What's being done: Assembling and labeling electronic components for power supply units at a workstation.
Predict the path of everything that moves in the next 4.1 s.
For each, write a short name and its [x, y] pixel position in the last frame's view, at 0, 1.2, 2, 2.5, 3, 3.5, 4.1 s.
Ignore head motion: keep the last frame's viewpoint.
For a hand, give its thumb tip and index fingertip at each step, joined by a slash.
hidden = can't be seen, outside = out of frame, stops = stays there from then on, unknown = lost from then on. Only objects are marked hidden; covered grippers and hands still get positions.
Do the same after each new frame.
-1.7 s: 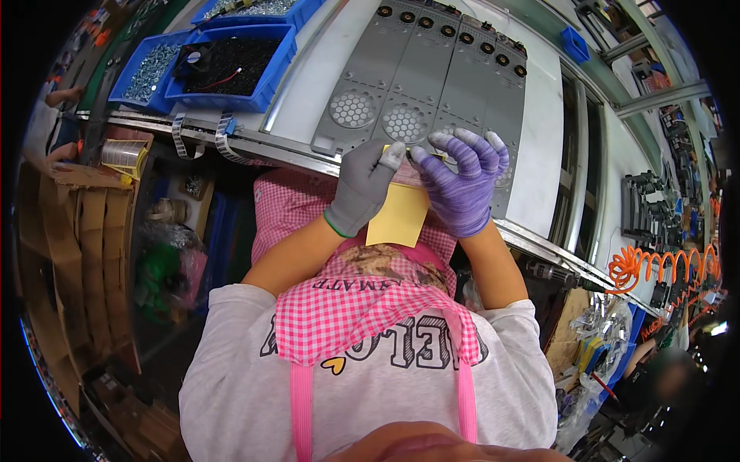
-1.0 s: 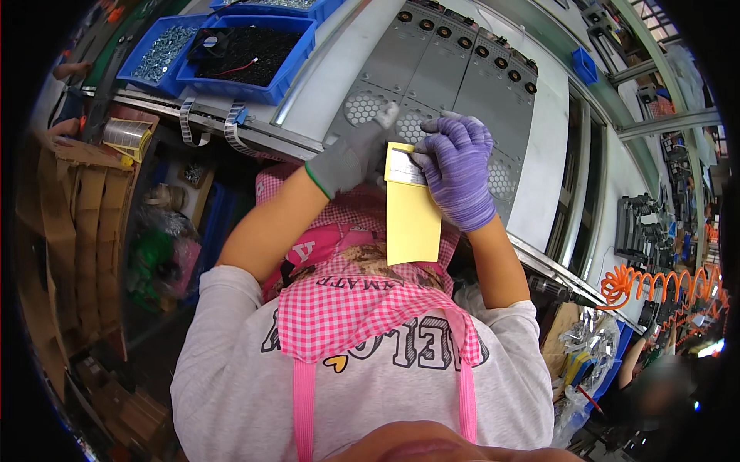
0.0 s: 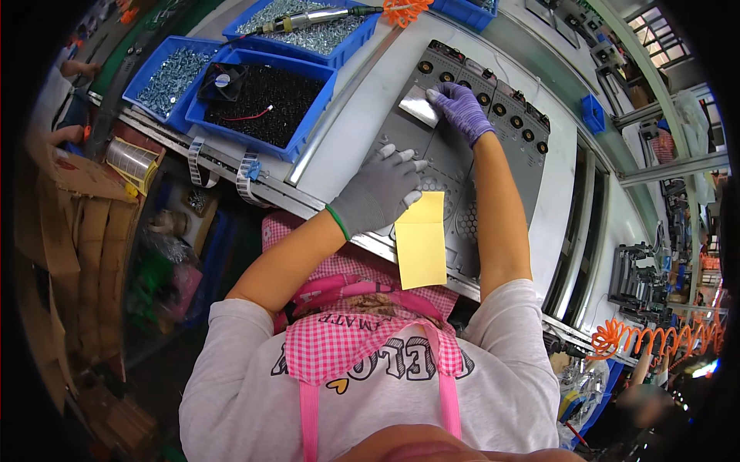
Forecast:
right hand: [426, 90]/[432, 95] [418, 96]/[427, 98] [417, 98]/[426, 99] [416, 100]/[426, 99] [413, 102]/[427, 93] [401, 73]/[407, 55] [382, 85]/[388, 56]

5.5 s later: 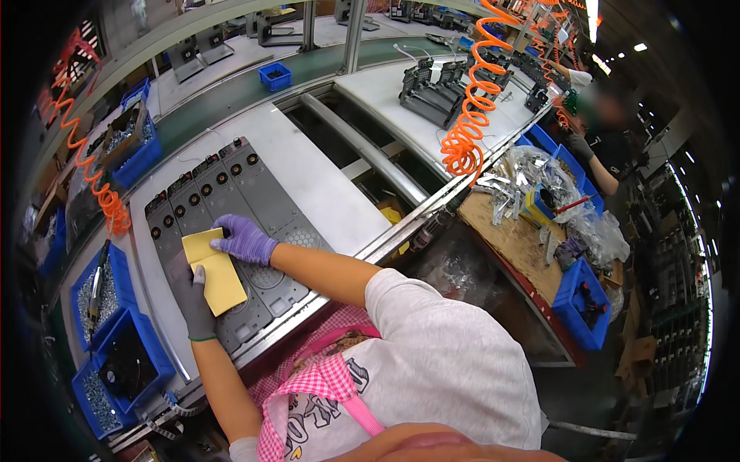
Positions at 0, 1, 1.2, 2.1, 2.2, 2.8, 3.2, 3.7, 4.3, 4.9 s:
yellow label backing sheet: [215, 271] [215, 290] [217, 285] [221, 281] [220, 280] [221, 280] [226, 277] [232, 289] stops
silver label sticker: hidden [204, 270] [205, 268] [206, 267] [206, 267] [208, 267] [216, 263] [223, 269] stops
left hand: [195, 263]/[198, 253] [182, 279]/[192, 262] [176, 277]/[192, 257] [199, 273]/[194, 258] [197, 272]/[193, 256] [202, 274]/[194, 253] [208, 265]/[208, 250] [212, 268]/[212, 263] stops
right hand: [215, 243]/[214, 231] [222, 260]/[210, 256] [225, 254]/[210, 254] [211, 260]/[210, 248] [211, 260]/[211, 249] [212, 261]/[211, 249] [217, 255]/[219, 246] [224, 254]/[228, 253] [221, 258]/[216, 250] [221, 260]/[212, 252]

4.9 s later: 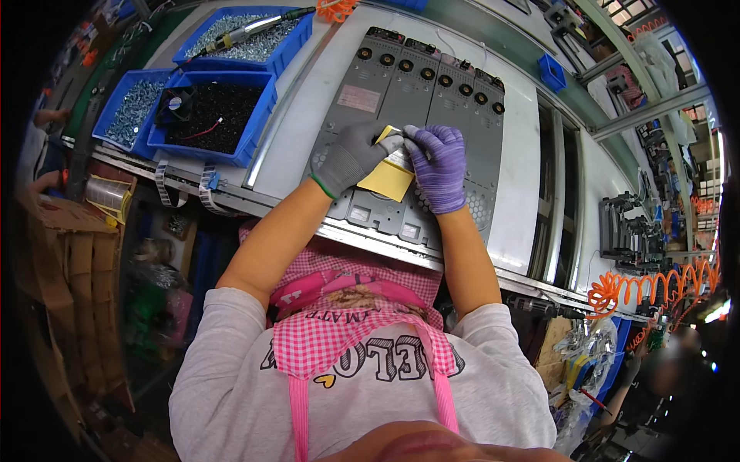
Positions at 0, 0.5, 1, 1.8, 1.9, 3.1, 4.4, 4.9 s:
yellow label backing sheet: [388, 174] [383, 171] [386, 164] [397, 166] [399, 172] [395, 218] [396, 219] [399, 212]
silver label sticker: [398, 152] [388, 146] [404, 147] [465, 137] [463, 126] [407, 115] [405, 116] [402, 123]
left hand: [398, 137]/[394, 134] [391, 128]/[393, 132] [384, 118]/[384, 127] [392, 121]/[384, 127] [396, 126]/[388, 128] [417, 178]/[417, 169] [416, 182]/[418, 171] [417, 182]/[413, 176]
right hand: [408, 141]/[411, 127] [404, 138]/[407, 129] [404, 144]/[416, 129] [459, 128]/[468, 124] [481, 119]/[486, 117] [414, 100]/[424, 102] [409, 91]/[424, 62] [416, 110]/[389, 94]

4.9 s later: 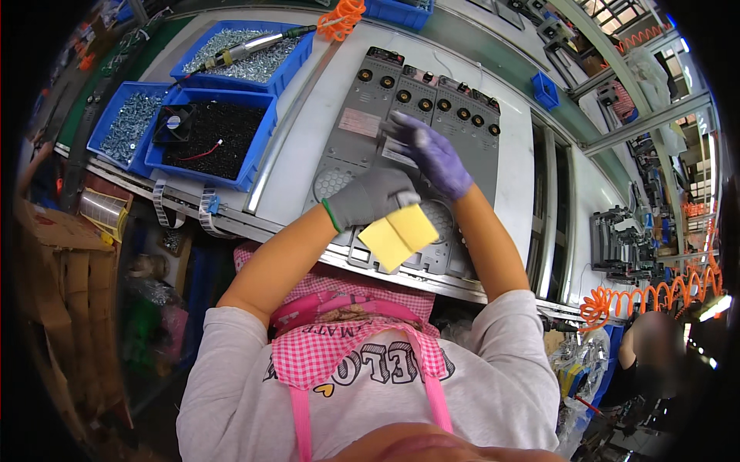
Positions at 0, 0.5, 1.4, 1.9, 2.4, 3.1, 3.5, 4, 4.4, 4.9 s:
yellow label backing sheet: [399, 237] [399, 188] [402, 189] [403, 187] [401, 187] [424, 214] [414, 248] stops
silver label sticker: hidden [402, 178] [407, 182] [409, 180] [405, 183] [494, 179] [447, 156] [443, 158] stops
left hand: [417, 208]/[412, 202] [408, 176]/[407, 150] [408, 177]/[402, 168] [407, 176]/[401, 167] [409, 177]/[405, 171] [421, 192]/[421, 182] [418, 226]/[431, 209] stops
right hand: [419, 139]/[391, 120] [421, 187]/[415, 173] [421, 178]/[425, 168] [420, 179]/[425, 170] [419, 183]/[420, 175] [506, 166]/[506, 163] [453, 140]/[454, 143] [446, 143]/[449, 143] stops

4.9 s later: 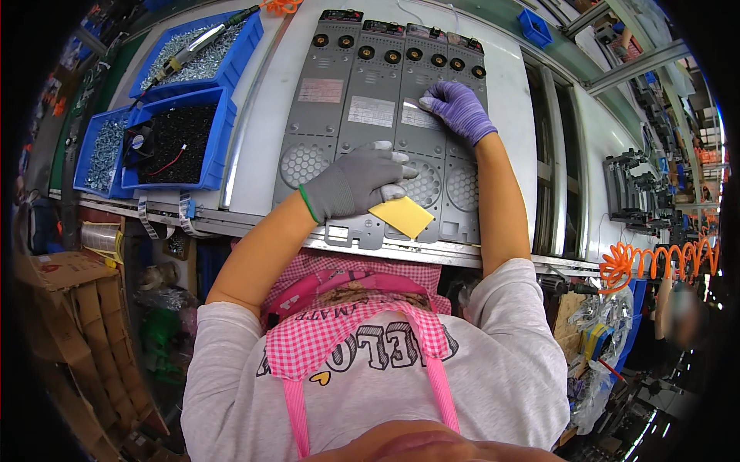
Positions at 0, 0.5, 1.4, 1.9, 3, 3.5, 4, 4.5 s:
yellow label backing sheet: [402, 216] [414, 213] [396, 151] [390, 144] [379, 142] [391, 141] [402, 166] [403, 174]
silver label sticker: hidden hidden [390, 157] [392, 137] [385, 135] [443, 116] [399, 118] [486, 110]
left hand: [402, 191]/[415, 170] [411, 194]/[419, 171] [382, 131]/[390, 130] [367, 126]/[373, 112] [377, 140]/[378, 113] [366, 141]/[372, 120] [380, 159]/[390, 125] [378, 165]/[400, 132]
right hand: [423, 99]/[428, 97] [408, 98]/[411, 59] [407, 150]/[413, 137] [414, 148]/[406, 131] [390, 149]/[397, 143] [472, 104]/[457, 98] [414, 142]/[413, 128] [499, 101]/[495, 99]

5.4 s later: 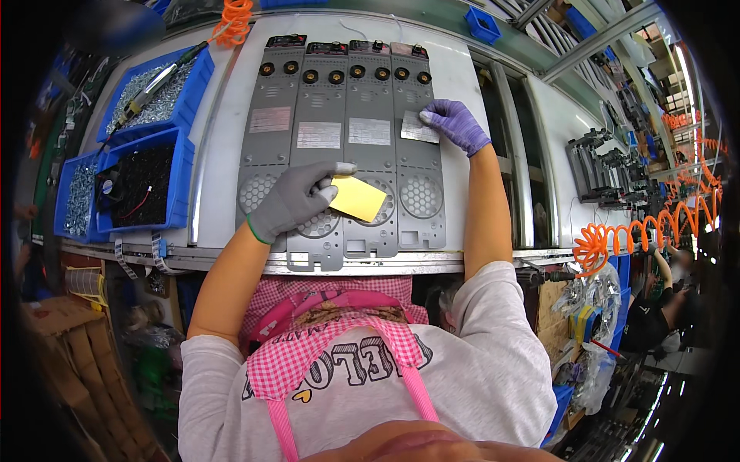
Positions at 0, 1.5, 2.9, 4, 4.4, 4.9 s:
yellow label backing sheet: [357, 198] [357, 199] [337, 194] [357, 200] [361, 200] [363, 204]
left hand: [332, 189]/[352, 167] [333, 192]/[350, 171] [312, 185]/[324, 166] [332, 194]/[348, 175] [336, 193]/[352, 174] [338, 197]/[357, 179]
right hand: [421, 113]/[423, 116] [420, 113]/[422, 114] [405, 120]/[411, 112] [402, 95]/[412, 65] [395, 70]/[405, 53] [343, 87]/[357, 56]

